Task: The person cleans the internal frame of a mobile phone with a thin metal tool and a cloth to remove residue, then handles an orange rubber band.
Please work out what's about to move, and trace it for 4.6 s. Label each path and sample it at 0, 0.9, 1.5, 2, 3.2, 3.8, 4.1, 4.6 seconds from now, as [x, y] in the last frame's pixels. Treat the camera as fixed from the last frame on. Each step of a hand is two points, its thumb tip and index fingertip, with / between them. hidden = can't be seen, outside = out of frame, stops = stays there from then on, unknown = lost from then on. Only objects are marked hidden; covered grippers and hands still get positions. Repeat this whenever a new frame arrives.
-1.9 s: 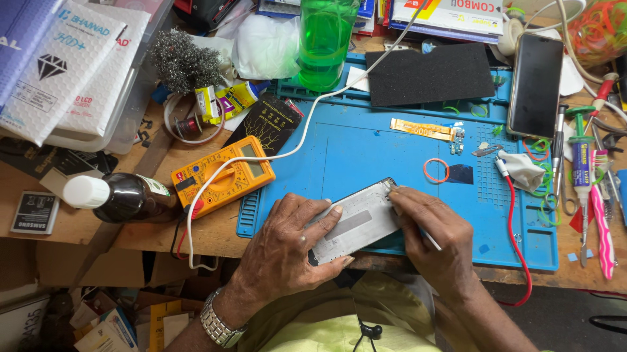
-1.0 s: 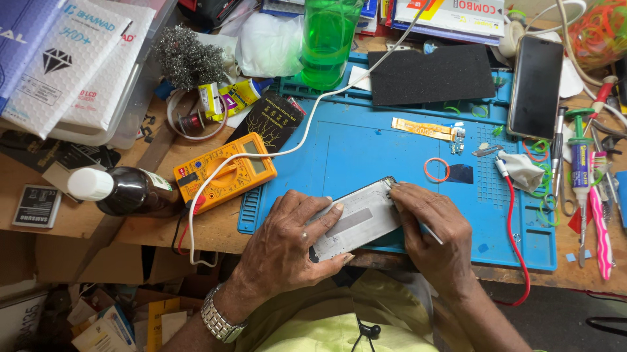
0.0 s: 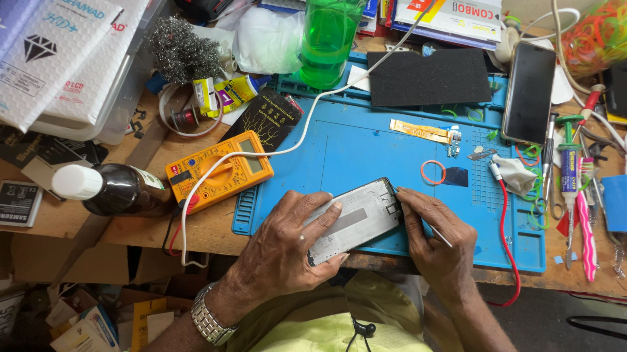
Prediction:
silver phone frame: [353, 221] [351, 221] [351, 221] [352, 221] [348, 190] [347, 190] [347, 190] [371, 193]
thin metal tool: [429, 225] [423, 239] [434, 223] [444, 209] [444, 171] [444, 169] [444, 169] [434, 168]
left hand: [341, 258]/[335, 204] [339, 258]/[334, 205] [338, 258]/[335, 204] [337, 255]/[335, 202] [327, 213]/[308, 154] [326, 212]/[308, 155] [327, 212]/[310, 156] [364, 225]/[326, 131]
right hand: [404, 207]/[402, 192] [408, 222]/[400, 201] [401, 219]/[394, 197] [430, 203]/[426, 187] [425, 174]/[438, 169] [426, 173]/[439, 171] [426, 172]/[438, 171] [418, 178]/[428, 167]

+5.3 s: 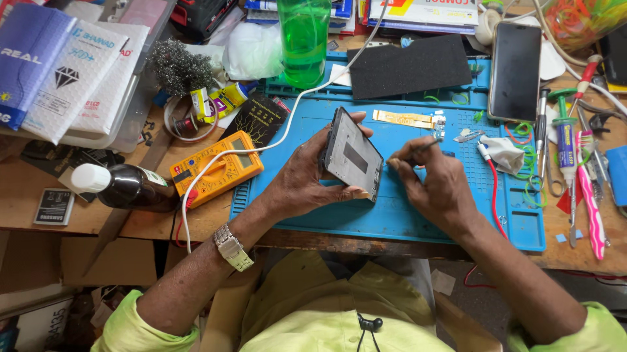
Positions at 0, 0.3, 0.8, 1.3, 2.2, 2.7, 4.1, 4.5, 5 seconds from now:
thin metal tool: [417, 150] [417, 151] [409, 159] [412, 173] [414, 181] stops
left hand: [364, 198]/[362, 116] [362, 197]/[360, 115] [362, 199]/[362, 116] [362, 199]/[362, 117] [356, 209]/[362, 134] [362, 212]/[368, 138] stops
right hand: [395, 169]/[406, 160] [397, 171]/[406, 161] [394, 174]/[401, 166] [391, 183]/[400, 173] [392, 195]/[401, 187] stops

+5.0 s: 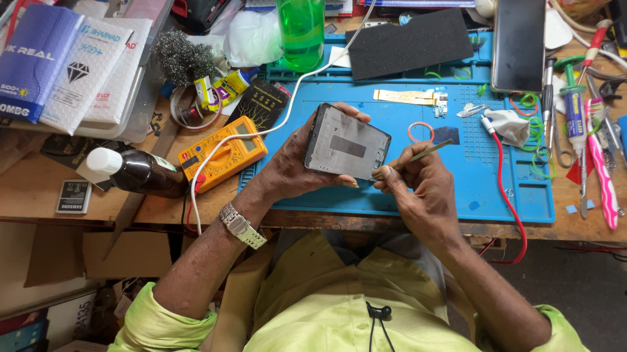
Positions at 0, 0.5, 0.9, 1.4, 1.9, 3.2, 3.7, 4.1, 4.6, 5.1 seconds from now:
silver phone frame: [348, 146] [349, 148] [347, 147] [328, 159] [330, 150] [347, 147] stops
thin metal tool: [413, 158] [409, 164] [406, 168] [393, 164] [384, 141] [323, 36] [280, 45] [273, 58] [263, 57] [350, 98]
left hand: [356, 190]/[359, 116] [358, 193]/[360, 121] [357, 193]/[358, 119] [319, 192]/[295, 123] [303, 160]/[295, 126] [365, 111]/[355, 97] [363, 111]/[354, 99] [361, 111]/[355, 95] [361, 111]/[357, 95] [360, 100]/[350, 97]
right hand: [388, 170]/[402, 166] [389, 171]/[404, 166] [390, 169]/[402, 164] [384, 172]/[396, 167] [388, 162]/[399, 153] [391, 118]/[401, 111] [384, 125]/[393, 117] [381, 129]/[387, 122] [383, 124]/[393, 116] [423, 145]/[421, 124]

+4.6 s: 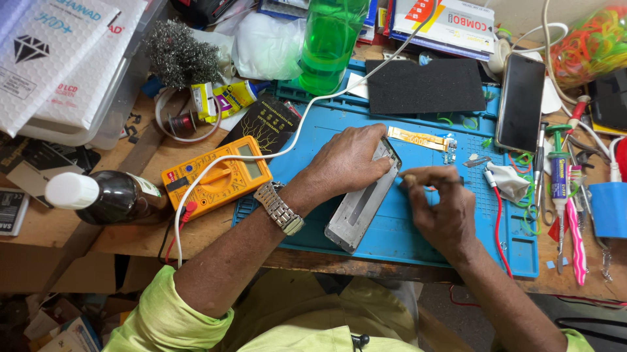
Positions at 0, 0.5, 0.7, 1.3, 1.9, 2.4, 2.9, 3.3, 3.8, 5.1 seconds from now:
silver phone frame: [364, 197] [367, 196] [372, 190] [373, 191] [373, 191] [377, 195] [377, 195] [376, 195] [374, 189] [376, 216]
thin metal tool: [431, 180] [452, 197] [455, 216] stops
small grey-white cloth: [509, 183] [509, 183] [509, 183] [372, 215] [381, 222] [387, 189] [394, 156] [393, 161] hidden [354, 210]
left hand: [387, 162]/[381, 142] [389, 151]/[374, 144] [392, 146]/[377, 135] [391, 153]/[385, 135] [387, 155]/[381, 139] [393, 153]/[387, 138] [398, 152]/[389, 134] [396, 154]/[388, 137] [391, 148]/[385, 131] [237, 264]/[313, 173]
right hand: [411, 181]/[426, 176] [444, 205]/[440, 180] [532, 194]/[535, 185] [396, 229]/[393, 215] [396, 218]/[396, 214] [410, 179]/[412, 178] [411, 170]/[413, 171] [409, 177]/[413, 179] [402, 209]/[399, 202] [386, 249]/[383, 226]

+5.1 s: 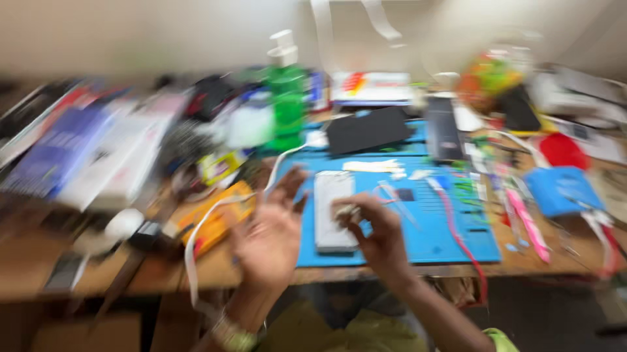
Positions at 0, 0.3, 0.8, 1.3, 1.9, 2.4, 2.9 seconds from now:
small grey-white cloth: [346, 213] [355, 212] [365, 246] [541, 163] [536, 149] [508, 148] [390, 199]
left hand: [239, 205]/[280, 157] [227, 194]/[274, 130] [272, 229]/[316, 176] [293, 264]/[289, 224] [291, 267]/[287, 237] [295, 259]/[290, 232] [234, 267]/[215, 252]
right hand: [362, 225]/[351, 203] [368, 220]/[358, 205] [373, 251]/[372, 244] [542, 168]/[538, 141] [531, 154]/[533, 122] [511, 154]/[511, 118] [363, 170]/[355, 144]

